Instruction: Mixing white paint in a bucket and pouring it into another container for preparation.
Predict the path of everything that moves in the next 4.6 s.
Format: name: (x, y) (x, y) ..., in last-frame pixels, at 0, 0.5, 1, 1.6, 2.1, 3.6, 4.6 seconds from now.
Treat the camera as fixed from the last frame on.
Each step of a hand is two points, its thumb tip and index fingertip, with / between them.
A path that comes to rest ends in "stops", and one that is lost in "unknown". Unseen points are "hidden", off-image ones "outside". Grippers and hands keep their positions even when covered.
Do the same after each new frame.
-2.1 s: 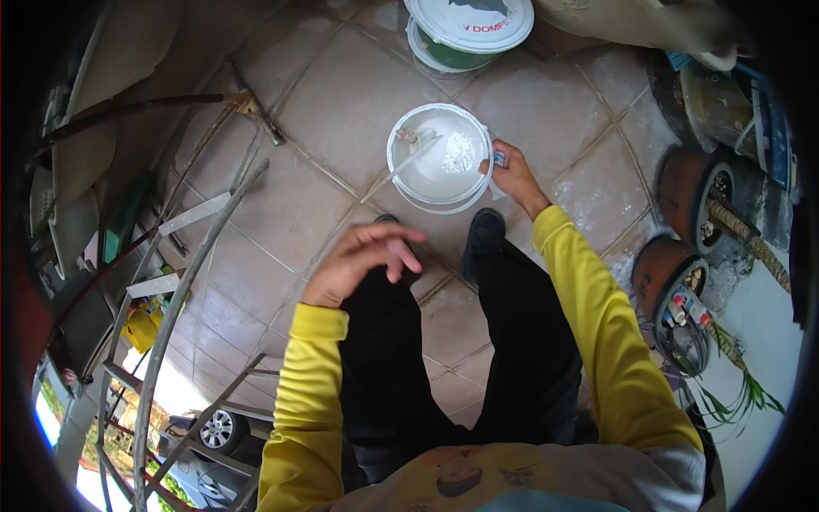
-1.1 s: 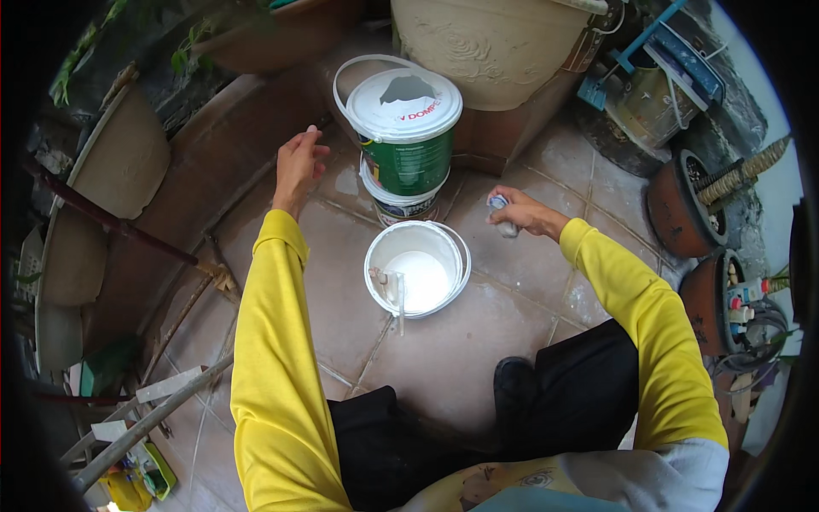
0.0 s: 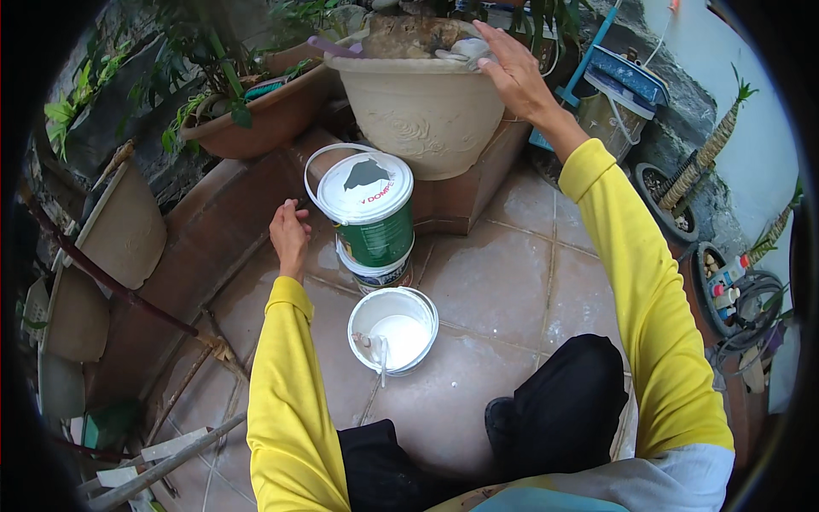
green paint bucket with gray-patched lid: (371, 214) (371, 214) (369, 211) (408, 218) (502, 266) (493, 296) (493, 296)
white lid with a ring of red lettering: hidden hidden hidden hidden (372, 242) (373, 241) (379, 224)
left hand: (289, 201)/(298, 201) (319, 192)/(318, 197) (326, 193)/(328, 199) (368, 195)/(361, 200) (487, 252)/(483, 267) (352, 250)/(349, 258) (368, 222)/(362, 230)
right hand: (484, 61)/(477, 27) (466, 89)/(476, 35) (410, 179)/(422, 174) (458, 174)/(457, 180) (540, 237)/(535, 235) (403, 262)/(417, 246) (411, 239)/(410, 241)

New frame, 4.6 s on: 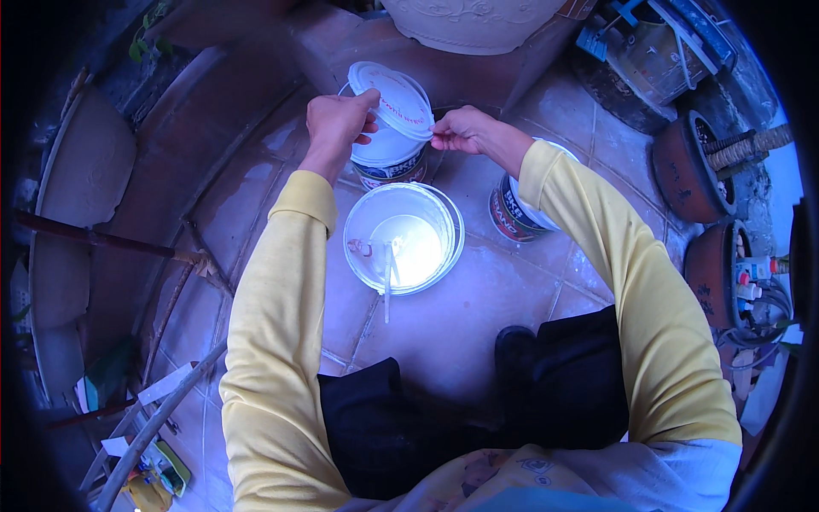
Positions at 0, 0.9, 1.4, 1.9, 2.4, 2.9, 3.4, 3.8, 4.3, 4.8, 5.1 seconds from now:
green and dark-labeled paint bucket: (388, 151) (385, 136) (382, 137) (374, 137) (379, 137) (391, 152) (392, 157) (396, 164) (395, 172) (393, 186) (391, 187)
white lid with a ring of red lettering: (392, 100) (554, 180) (546, 190) stops
left hand: (376, 97)/(367, 108) (342, 130)/(336, 139) (347, 140)/(345, 145) (339, 151)/(330, 146) (336, 167)/(324, 153) (339, 180)/(327, 164) (341, 190)/(326, 177) (342, 197)/(325, 185) (342, 203)/(327, 189) (342, 210)/(326, 200) (341, 212)/(326, 199)
right hand: (430, 124)/(428, 127) (588, 150)/(580, 144) (435, 105)/(445, 104) (419, 118)/(420, 111) (433, 131)/(418, 107) (445, 148)/(432, 119) (445, 155)/(439, 127) (445, 157)/(439, 130) (447, 161)/(446, 138) (450, 170)/(450, 144) (451, 174)/(450, 149)

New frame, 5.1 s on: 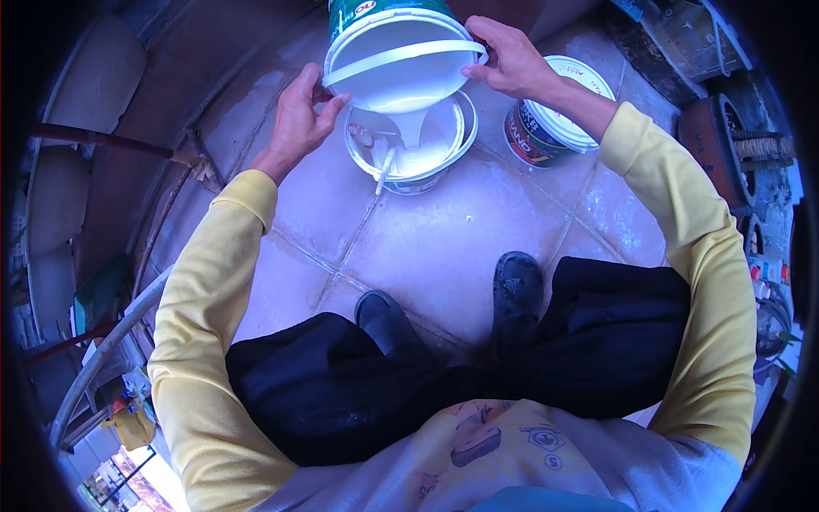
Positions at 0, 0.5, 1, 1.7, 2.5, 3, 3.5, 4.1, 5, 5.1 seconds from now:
green and dark-labeled paint bucket: (398, 51) (398, 48) (391, 34) (375, 27) (345, 48) (342, 55) stops
white stirring stick: (384, 172) (384, 172) (384, 172) (384, 172) (384, 172) (392, 171) (468, 46) (475, 28) (480, 89) (463, 101)
left hand: (345, 95)/(332, 82) (340, 83)/(331, 71) (341, 67)/(331, 54) (329, 51)/(327, 44) (311, 72)/(312, 74) (312, 80)/(315, 82) stops
right hand: (465, 67)/(466, 41) (469, 60)/(462, 29) (454, 34)/(449, 12) (436, 2)/outside (374, 147)/(373, 137) (397, 186)/(394, 179) (481, 24)/(479, 36) (509, 5)/(494, 13) (483, 106)/(488, 89) (470, 104)/(480, 88)

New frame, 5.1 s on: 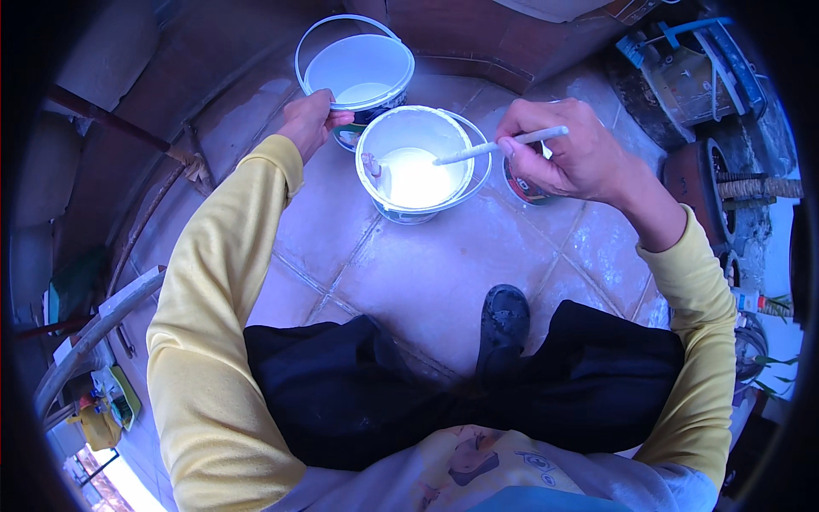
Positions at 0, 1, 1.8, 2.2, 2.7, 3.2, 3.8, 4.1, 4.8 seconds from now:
white stirring stick: (500, 145) (524, 101) (509, 65) (481, 71) (498, 55) (474, 66) (458, 146) (434, 204) (434, 204)
left hand: (330, 98)/(328, 102) (331, 95)/(327, 100) (333, 95)/(333, 100) (336, 95)/(331, 99) (337, 96)/(331, 100) (336, 95)/(330, 98) (332, 97)/(328, 101) (328, 99)/(327, 103) (307, 82)/(295, 92)
right hand: (506, 148)/(519, 135) (521, 99)/(533, 99) (526, 61)/(521, 56) (486, 71)/(499, 65) (501, 56)/(508, 47) (475, 63)/(475, 55) (463, 130)/(469, 135) (484, 145)/(458, 130) (609, 130)/(609, 133)

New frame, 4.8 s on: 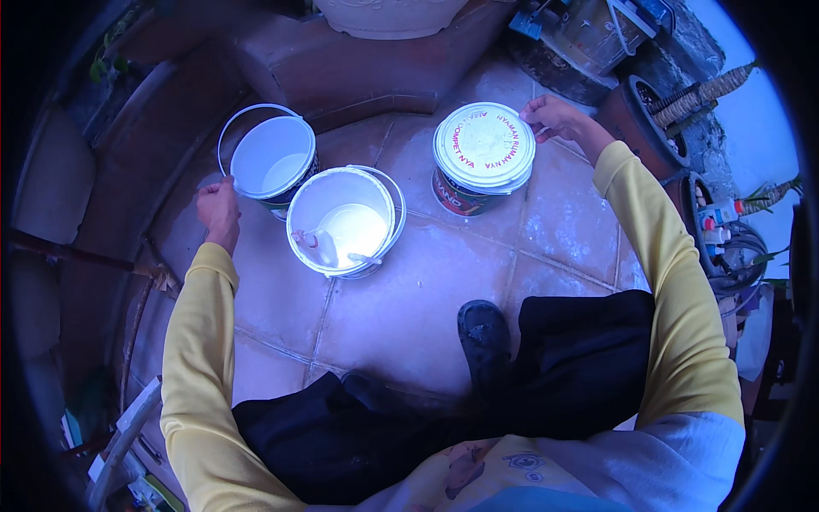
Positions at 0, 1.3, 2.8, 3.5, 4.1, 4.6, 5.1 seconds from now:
green and dark-labeled paint bucket: (275, 163) (285, 187) (337, 151) (340, 129) (648, 197) (659, 314) (682, 350)
white lid with a ring of red lettering: (484, 145) (263, 150) (325, 118) (334, 92) (619, 118) (686, 312) (699, 351)
left hand: (230, 177)/(224, 188) (241, 171)/(244, 176) (296, 126)/(295, 132) (230, 148)/(227, 135) outside unknown
right hand: (521, 116)/(522, 119) (315, 137)/(317, 130) (332, 71)/(332, 95) outside/(324, 4) outside (704, 269)/(704, 267) (710, 337)/(708, 341)

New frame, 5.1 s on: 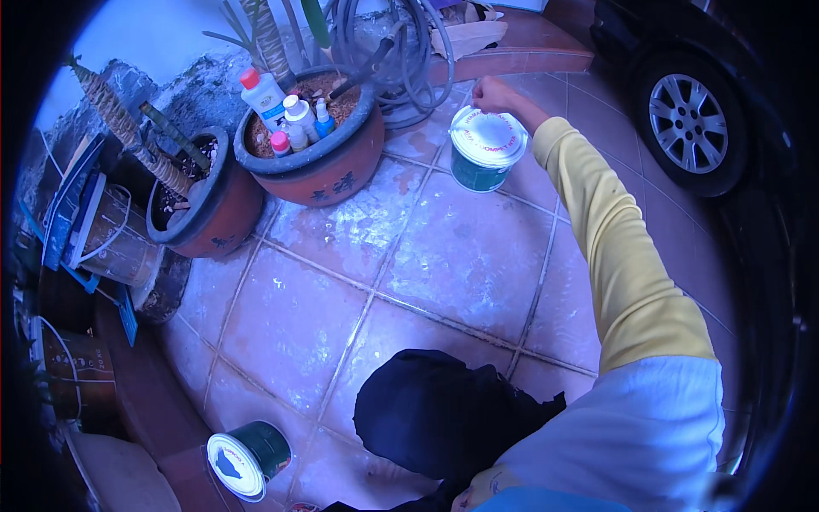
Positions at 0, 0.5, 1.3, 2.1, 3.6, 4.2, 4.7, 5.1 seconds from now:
green paint bucket with gray-patched lid: (250, 460) (250, 460) (250, 460) (250, 460) (243, 457) outside outside outside
green and dark-labeled paint bucket: (484, 159) (485, 150) (477, 103) (462, 85) hidden hidden hidden hidden
white lid with a ring of red lettering: (489, 134) (493, 120) (483, 79) (466, 62) hidden hidden hidden hidden
left hand: outside (145, 459)/(146, 455) (181, 476)/(190, 482) (187, 467)/(185, 467) outside outside outside outside
right hand: (473, 104)/(479, 107) (498, 158)/(505, 149) (482, 111)/(483, 108) (477, 112)/(480, 105) (225, 424)/(228, 423) (180, 502)/(173, 490) outside outside

